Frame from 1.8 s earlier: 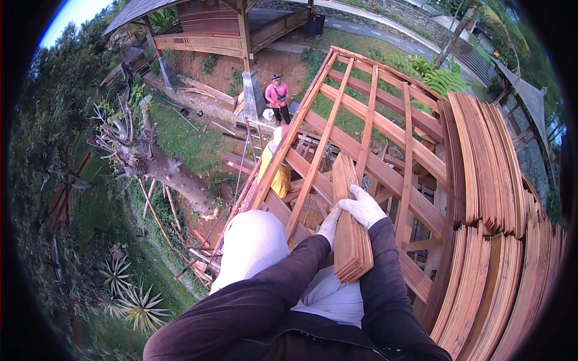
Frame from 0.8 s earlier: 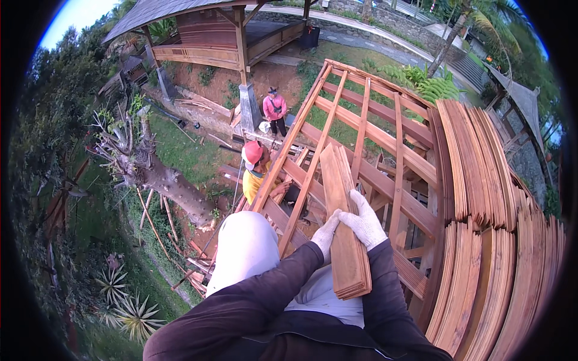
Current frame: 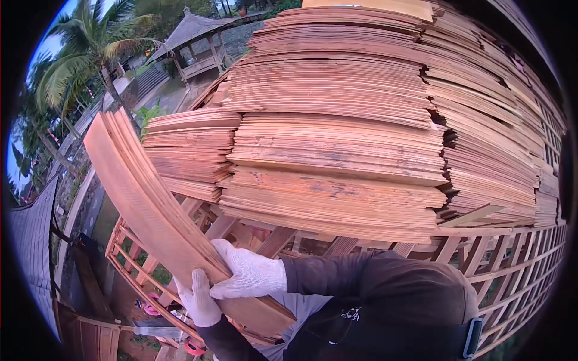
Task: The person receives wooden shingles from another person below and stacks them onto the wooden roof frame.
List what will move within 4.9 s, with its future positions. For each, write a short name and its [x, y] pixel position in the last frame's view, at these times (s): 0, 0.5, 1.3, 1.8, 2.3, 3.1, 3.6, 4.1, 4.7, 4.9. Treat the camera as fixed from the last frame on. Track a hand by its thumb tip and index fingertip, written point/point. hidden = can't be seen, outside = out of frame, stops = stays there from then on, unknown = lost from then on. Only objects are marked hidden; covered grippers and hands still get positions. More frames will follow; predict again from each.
bundle of wooden shingles: [172, 230] [382, 73] [470, 48] [455, 52] hidden hidden hidden hidden hidden hidden
bundle of wooden shingles: hidden hidden hidden hidden [200, 287] [202, 289] [201, 295] [195, 304] [208, 305] [209, 304]
left hand: [197, 270]/[179, 255] [181, 220]/[178, 206] [146, 298]/[145, 298] [170, 304]/[169, 302] [166, 316]/[167, 313] [211, 284]/[221, 274] [211, 282]/[213, 268] [208, 290]/[207, 275] [224, 302]/[226, 283] [225, 301]/[226, 282]
right hand: [214, 294]/[212, 246] [387, 72]/[384, 59] [463, 46]/[471, 47] [452, 58]/[457, 57] unknown

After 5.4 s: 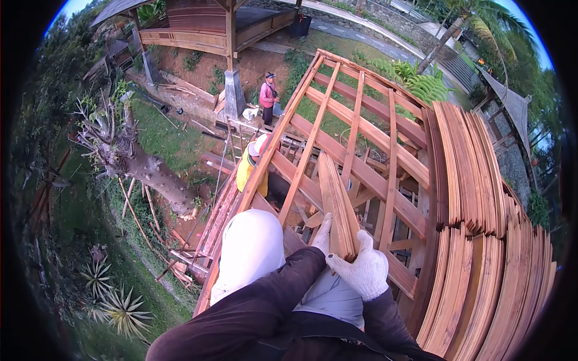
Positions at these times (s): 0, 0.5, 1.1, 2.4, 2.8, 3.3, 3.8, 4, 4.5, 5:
bundle of wooden shingles: [338, 209] [335, 213] [337, 211] [338, 211] [338, 211] [338, 212] [336, 211] [340, 213] [326, 223] [350, 240]
left hand: [330, 213]/[350, 216] [327, 214]/[340, 212] [332, 214]/[347, 215] [334, 214]/[345, 214] [332, 214]/[344, 215] [332, 206]/[345, 209] [329, 207]/[343, 209] [332, 208]/[345, 211] [316, 210]/[325, 214] [370, 213]/[363, 208]
right hand: [338, 257]/[364, 234] [323, 213]/[343, 193] [330, 214]/[344, 194] [335, 213]/[343, 195] [335, 213]/[343, 195] [335, 213]/[343, 195] [333, 212]/[341, 195] [335, 212]/[343, 197] [324, 220]/[342, 219] [331, 264]/[323, 254]

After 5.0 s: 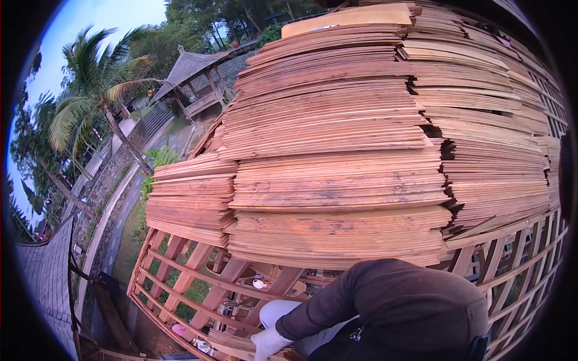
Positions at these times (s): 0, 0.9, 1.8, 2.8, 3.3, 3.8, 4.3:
bundle of wooden shingles: [246, 348] [219, 88] [461, 35] [461, 35] hidden hidden hidden
left hand: [229, 324]/[234, 318] [204, 230]/[189, 186] [155, 340]/[158, 345] [208, 334]/[210, 331] [256, 328]/[251, 329] [263, 318]/[259, 315] [250, 327]/[244, 320]
right hand: outside [277, 247]/[280, 165] [425, 47]/[428, 39] [281, 54]/[275, 40] [242, 289]/[242, 273] [261, 294]/[278, 279] [260, 295]/[275, 280]

